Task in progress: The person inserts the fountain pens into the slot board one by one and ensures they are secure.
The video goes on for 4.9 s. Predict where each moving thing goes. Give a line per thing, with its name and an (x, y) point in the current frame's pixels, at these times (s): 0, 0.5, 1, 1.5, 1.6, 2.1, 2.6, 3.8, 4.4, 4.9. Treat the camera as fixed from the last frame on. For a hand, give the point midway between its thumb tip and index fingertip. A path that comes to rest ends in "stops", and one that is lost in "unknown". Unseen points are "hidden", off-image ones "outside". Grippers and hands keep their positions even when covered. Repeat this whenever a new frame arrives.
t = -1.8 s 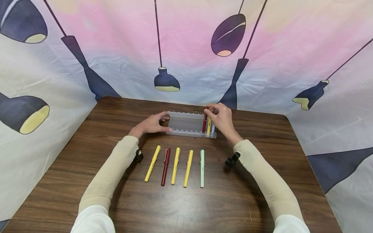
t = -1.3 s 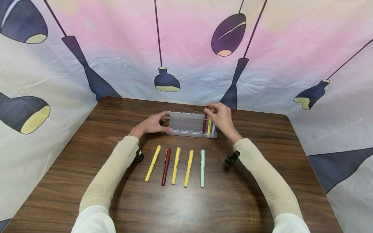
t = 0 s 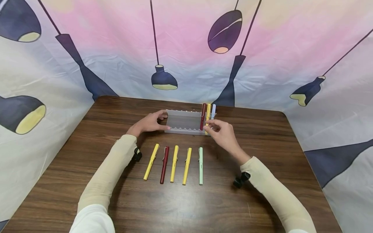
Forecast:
mint green fountain pen: (201, 166) (201, 166) (201, 166) (201, 166) (201, 166) (201, 166) (203, 166) (206, 160) (207, 150) (206, 139)
right hand: (200, 125) (195, 140) (194, 148) (193, 152) (192, 152) (193, 152) (194, 152) (197, 145) (200, 135) (202, 124)

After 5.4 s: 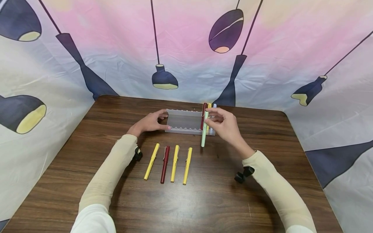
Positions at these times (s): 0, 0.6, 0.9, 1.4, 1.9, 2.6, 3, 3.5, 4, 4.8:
mint green fountain pen: (205, 128) (202, 118) (201, 115) stops
right hand: (200, 115) (199, 104) (198, 102) (197, 103) (196, 106) (195, 106) (195, 105) (195, 104) (196, 104) (196, 118)

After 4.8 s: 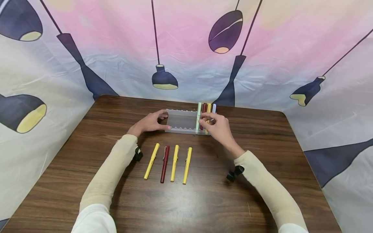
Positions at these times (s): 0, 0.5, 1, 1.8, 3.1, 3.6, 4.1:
yellow fountain pen: (187, 166) (187, 166) (187, 166) (187, 166) (191, 166) (193, 164) (194, 162)
right hand: (195, 118) (188, 134) (183, 147) (181, 152) (182, 152) (185, 149) (186, 147)

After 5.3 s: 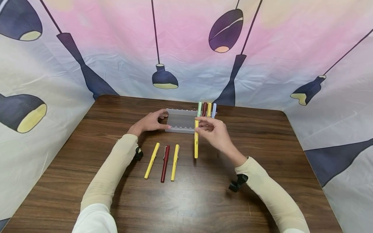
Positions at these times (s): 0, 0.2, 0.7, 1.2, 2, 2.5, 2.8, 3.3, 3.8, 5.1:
yellow fountain pen: (196, 139) (196, 135) (197, 125) (197, 117) (195, 115) stops
right hand: (190, 125) (190, 121) (192, 111) (193, 104) (192, 103) (190, 106) (189, 106) (189, 104) (189, 103) (187, 113)

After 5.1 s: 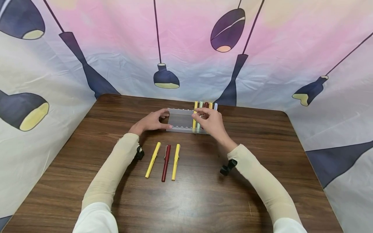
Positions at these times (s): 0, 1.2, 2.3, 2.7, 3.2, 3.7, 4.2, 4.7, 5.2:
yellow fountain pen: (175, 162) (175, 162) (175, 162) (174, 161) (176, 162) (178, 160) (179, 152) (183, 142) (186, 133)
right hand: (188, 113) (173, 144) (170, 148) (168, 147) (168, 148) (171, 145) (173, 137) (175, 126) (179, 117)

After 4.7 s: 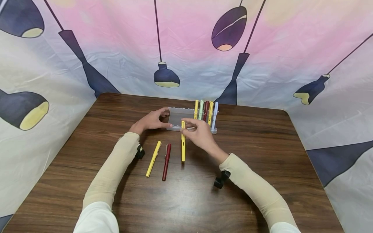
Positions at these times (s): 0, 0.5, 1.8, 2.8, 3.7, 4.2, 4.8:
yellow fountain pen: (184, 141) (187, 132) (193, 109) (191, 113) stops
right hand: (176, 125) (180, 116) (187, 95) (185, 101) stops

